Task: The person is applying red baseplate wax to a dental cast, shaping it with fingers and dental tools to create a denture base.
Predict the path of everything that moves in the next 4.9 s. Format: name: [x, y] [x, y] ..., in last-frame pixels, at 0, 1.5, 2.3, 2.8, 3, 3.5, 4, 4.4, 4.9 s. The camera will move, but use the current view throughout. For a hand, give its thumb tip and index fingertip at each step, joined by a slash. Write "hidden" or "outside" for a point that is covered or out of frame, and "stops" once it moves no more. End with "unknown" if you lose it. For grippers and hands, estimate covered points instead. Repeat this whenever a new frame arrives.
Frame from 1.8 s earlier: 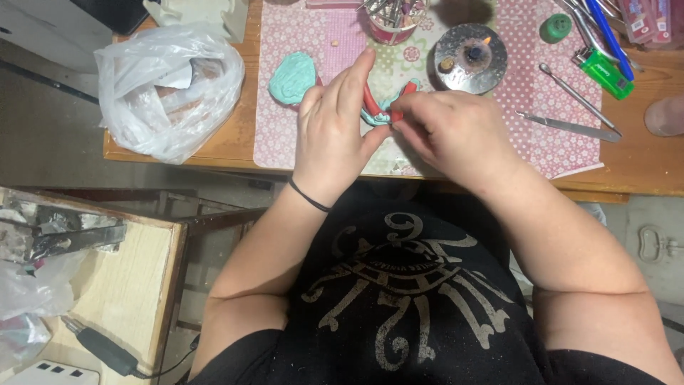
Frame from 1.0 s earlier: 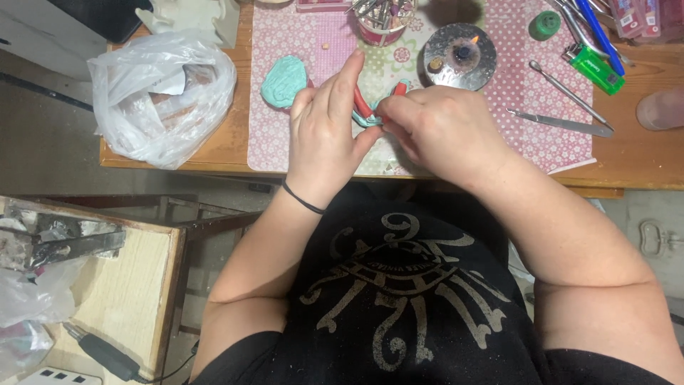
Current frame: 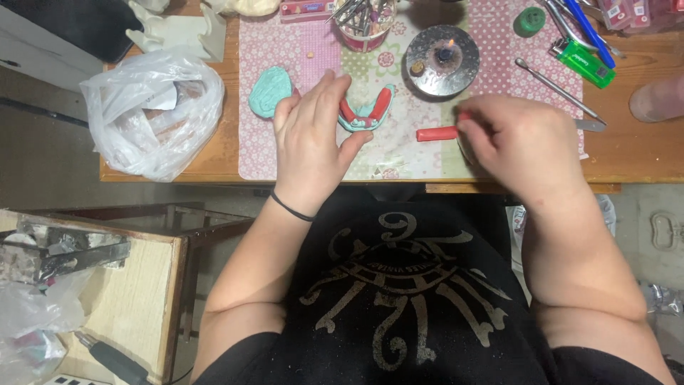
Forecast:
teal dental cast with red wax rim: [364, 113] [380, 115] [371, 112] [371, 114] [372, 115] [372, 113] [372, 111] [378, 114] [398, 98]
flat steel scalpel: [589, 125] [528, 99] [386, 127] [385, 130] [384, 130] [382, 128] [384, 128] [396, 134] [437, 107]
red wax strip: [379, 105] [383, 114] [384, 109] [386, 109] [386, 109] [385, 108] [385, 105] [386, 108] [402, 112]
left hand: [370, 134]/[346, 83] [371, 134]/[361, 89] [376, 131]/[360, 121] [377, 130]/[360, 120] [377, 131]/[360, 120] [377, 131]/[360, 120] [377, 130]/[364, 117] [390, 131]/[372, 120] [397, 130]/[390, 111]
right hand: [462, 117]/[460, 114] [543, 122]/[544, 106] [408, 149]/[395, 131] [398, 150]/[394, 132] [397, 151]/[395, 131] [402, 154]/[393, 130] [409, 150]/[392, 128] [411, 149]/[409, 138] [430, 140]/[432, 101]

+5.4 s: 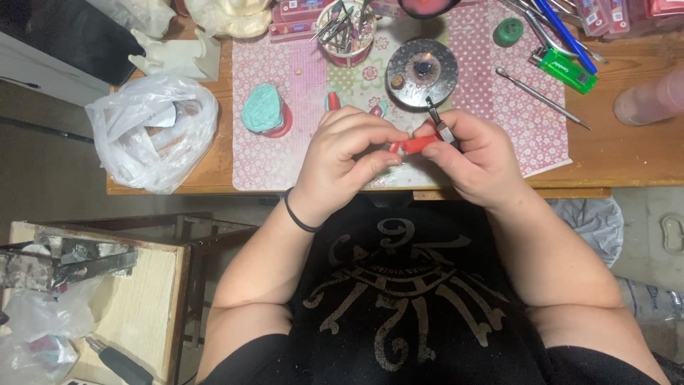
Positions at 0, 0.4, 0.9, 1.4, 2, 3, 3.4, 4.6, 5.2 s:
teal dental cast with red wax rim: [358, 110] [358, 110] [358, 110] [358, 110] [358, 110] [358, 110] [358, 110] [339, 145] [340, 135]
flat steel scalpel: [441, 126] [483, 128] [528, 98] [522, 105] hidden [513, 113] stops
red wax strip: [417, 144] [460, 150] [494, 107] [482, 111] [437, 131] [406, 158] [436, 69] [367, 145] [365, 147]
red wax offcut: [394, 148] [443, 141] hidden hidden hidden hidden hidden hidden hidden
left hand: [405, 157]/[404, 138] [432, 146]/[435, 141] unknown
right hand: [424, 141]/[419, 134] [463, 142]/[457, 134] [501, 109]/[495, 100] [486, 118]/[492, 102] [506, 107]/[508, 95] [414, 153]/[411, 148] [442, 76]/[448, 60] [379, 146]/[377, 140] [374, 148]/[375, 145]

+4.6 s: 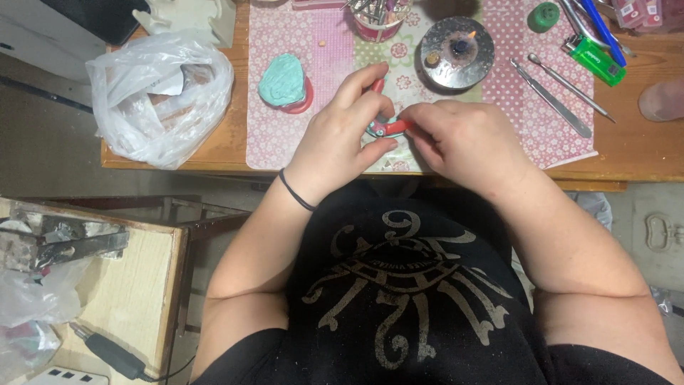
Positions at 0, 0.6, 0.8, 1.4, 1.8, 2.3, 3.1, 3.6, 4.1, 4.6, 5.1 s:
teal dental cast with red wax rim: [379, 123] [380, 113] [385, 112] [387, 114] [390, 121] [388, 109] [397, 94] [397, 94] [397, 94] [393, 102] [385, 107]
red wax strip: [397, 127] [394, 130] [395, 130] [400, 127] [403, 119] [405, 97] [418, 89] [418, 89] [418, 89] [411, 95] [403, 93]
small red wax piece: hidden hidden hidden hidden hidden [488, 107] hidden hidden hidden [480, 50] [466, 55]
left hand: [392, 141]/[384, 121] [396, 134]/[381, 135] [399, 131]/[389, 132] [400, 134]/[387, 127] [384, 142]/[382, 90] [399, 134]/[365, 64] [441, 147]/[432, 138] [443, 153]/[437, 143] [441, 153]/[437, 144] [406, 128]/[384, 75] [396, 131]/[376, 57]
right hand: [411, 129]/[409, 122] [406, 131]/[406, 127] [406, 129]/[416, 137] [409, 131]/[407, 111] [496, 111]/[492, 109] [489, 112]/[487, 102] [443, 134]/[438, 128] [440, 134]/[436, 139] [443, 138]/[439, 137] [471, 56]/[479, 44] [456, 62]/[465, 51]

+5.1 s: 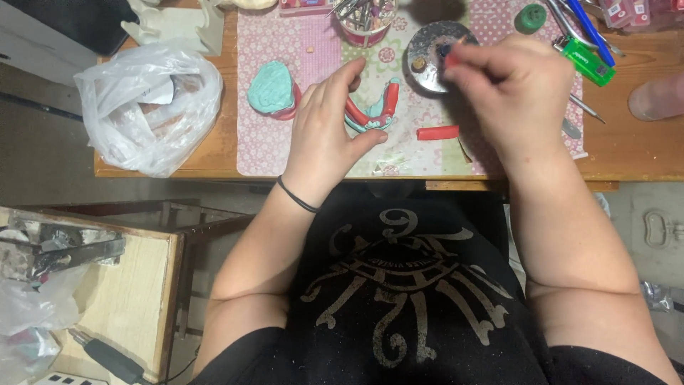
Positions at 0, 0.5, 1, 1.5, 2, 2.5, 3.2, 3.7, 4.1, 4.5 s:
red wax roll: [437, 133] hidden hidden hidden hidden [447, 134] hidden hidden [518, 16] [524, 8]
small red wax piece: [451, 61] hidden hidden hidden [383, 119] [382, 117] [383, 121] [384, 120] stops
green lamp cap: [530, 18] [530, 18] [530, 18] [530, 18] [530, 18] [530, 18] [530, 18] [530, 18] [538, 17] [547, 16]
left hand: [385, 137]/[361, 64] [376, 133]/[363, 64] [372, 137]/[357, 60] [375, 136]/[352, 60] [380, 136]/[349, 58] [385, 133]/[352, 55] [383, 144]/[354, 61] [385, 134]/[356, 66] [384, 136]/[349, 67] [373, 131]/[341, 68]
right hand: [441, 68]/[449, 57] [390, 125]/[403, 129] [403, 126]/[403, 124] [398, 129]/[398, 120] [407, 123]/[405, 96] [441, 139]/[448, 127] outside unknown

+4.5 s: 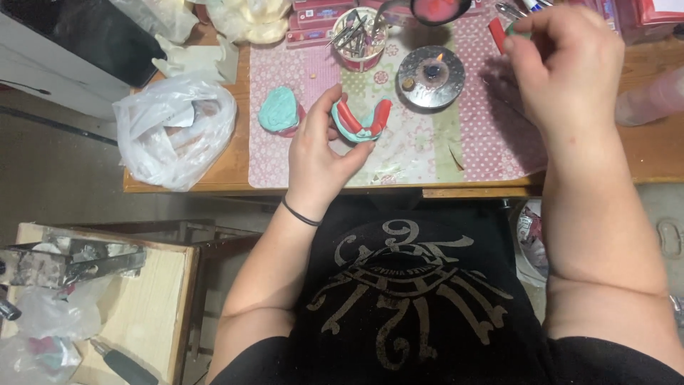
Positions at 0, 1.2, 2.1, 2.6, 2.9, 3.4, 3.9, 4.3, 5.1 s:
teal dental cast with red wax rim: [360, 121] [376, 82] [380, 84] [379, 84] [375, 84] [363, 85] [361, 84] [367, 88] [368, 86]
red wax strip: [382, 112] [393, 72] [396, 74] [395, 74] [392, 71] [389, 66] [387, 67] [384, 71] [379, 71]
small red wax piece: [375, 129] [367, 83] [368, 85] [365, 85] [366, 87] [373, 83] [372, 80] [395, 83] hidden
translucent alcohol torch bottle: [650, 98] [435, 121] [431, 129] [449, 114] [460, 110] [420, 127] [428, 126] [416, 135] [413, 126]
left hand: [369, 144]/[338, 89] [367, 105]/[349, 47] [366, 107]/[352, 50] [361, 109]/[352, 51] [365, 113]/[347, 55] [376, 116]/[336, 66] [374, 114]/[333, 64] [388, 115]/[334, 71] [383, 115]/[325, 82]
right hand: [514, 39]/[521, 34] [416, 148]/[456, 94] [416, 144]/[449, 103] [432, 127]/[466, 92] [436, 128]/[478, 86] [396, 145]/[429, 106] [404, 144]/[440, 104] [388, 157]/[423, 111] [391, 142]/[421, 107]

